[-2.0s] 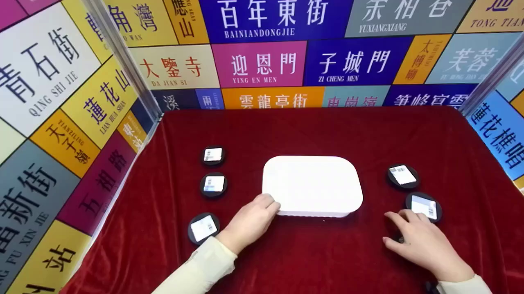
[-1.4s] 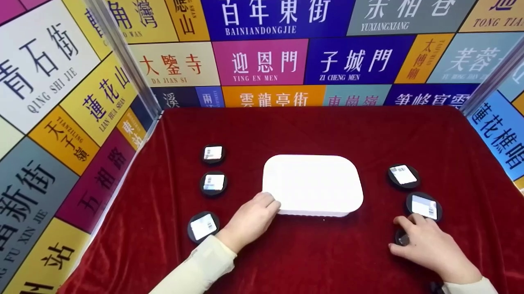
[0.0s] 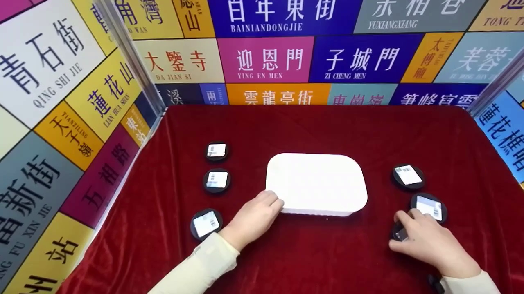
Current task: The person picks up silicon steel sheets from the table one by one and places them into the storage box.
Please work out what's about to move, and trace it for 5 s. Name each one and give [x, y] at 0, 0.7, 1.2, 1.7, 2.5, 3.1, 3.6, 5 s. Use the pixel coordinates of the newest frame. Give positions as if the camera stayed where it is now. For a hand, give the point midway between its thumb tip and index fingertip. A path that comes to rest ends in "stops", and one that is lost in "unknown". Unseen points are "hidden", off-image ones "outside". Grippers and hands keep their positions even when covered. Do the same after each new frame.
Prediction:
black round steel disc with white label: [403, 232] [398, 220] [393, 211] [390, 207] [389, 208] [387, 206] [385, 202] [367, 192]
right hand: [398, 229] [391, 218] [388, 209] [385, 202] [382, 202] [381, 201] [380, 197] [363, 187]

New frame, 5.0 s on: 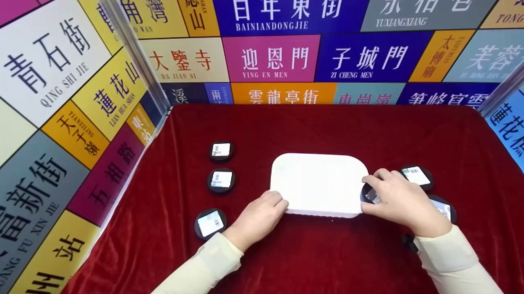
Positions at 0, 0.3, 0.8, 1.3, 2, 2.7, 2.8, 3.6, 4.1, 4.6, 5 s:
black round steel disc with white label: [373, 194] [370, 192] [364, 191] [359, 190] [353, 187] [341, 185] [340, 185] [327, 182] [322, 180] [316, 178] [310, 180]
right hand: [369, 188] [366, 187] [360, 185] [356, 185] [349, 182] [337, 183] [337, 182] [324, 179] [319, 178] [312, 177] [310, 180]

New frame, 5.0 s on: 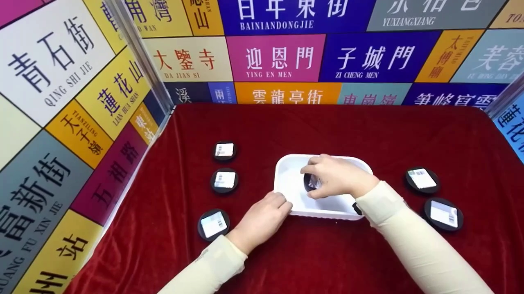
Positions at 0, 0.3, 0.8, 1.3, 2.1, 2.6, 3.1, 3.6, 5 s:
black round steel disc with white label: [314, 182] [312, 182] [307, 181] [303, 181] [297, 181] [297, 182] [296, 183] stops
right hand: [314, 182] [312, 182] [307, 181] [304, 180] [299, 183] [299, 184] [299, 185] [296, 185] [293, 187]

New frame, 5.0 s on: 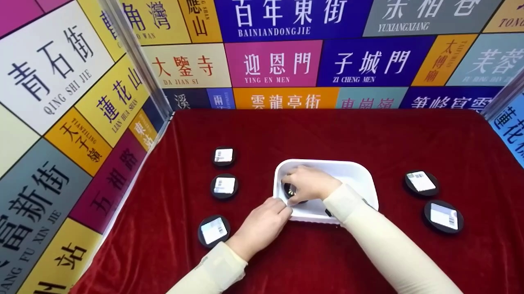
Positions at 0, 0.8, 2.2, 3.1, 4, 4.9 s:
right hand: [293, 192] [293, 188] [308, 181] [317, 180] [328, 180] [338, 183]

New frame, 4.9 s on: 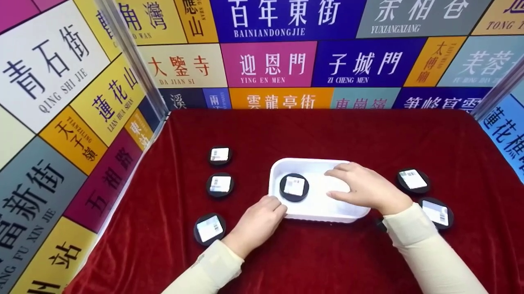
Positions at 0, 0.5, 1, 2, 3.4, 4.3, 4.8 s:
right hand: [332, 181] [337, 182] [345, 183] [361, 187] [381, 192] [400, 197] [409, 201]

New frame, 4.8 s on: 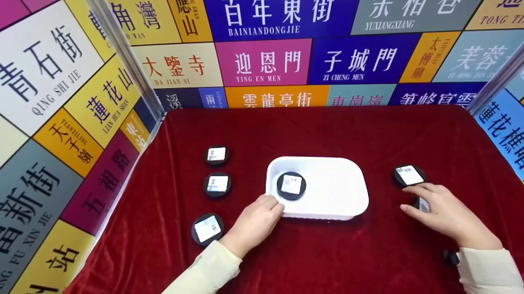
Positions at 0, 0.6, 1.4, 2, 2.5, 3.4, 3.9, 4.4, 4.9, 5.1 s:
right hand: [406, 196] [414, 197] [416, 200] [417, 199] [415, 199] [414, 199] [415, 200] [411, 196] [408, 194] [407, 194]

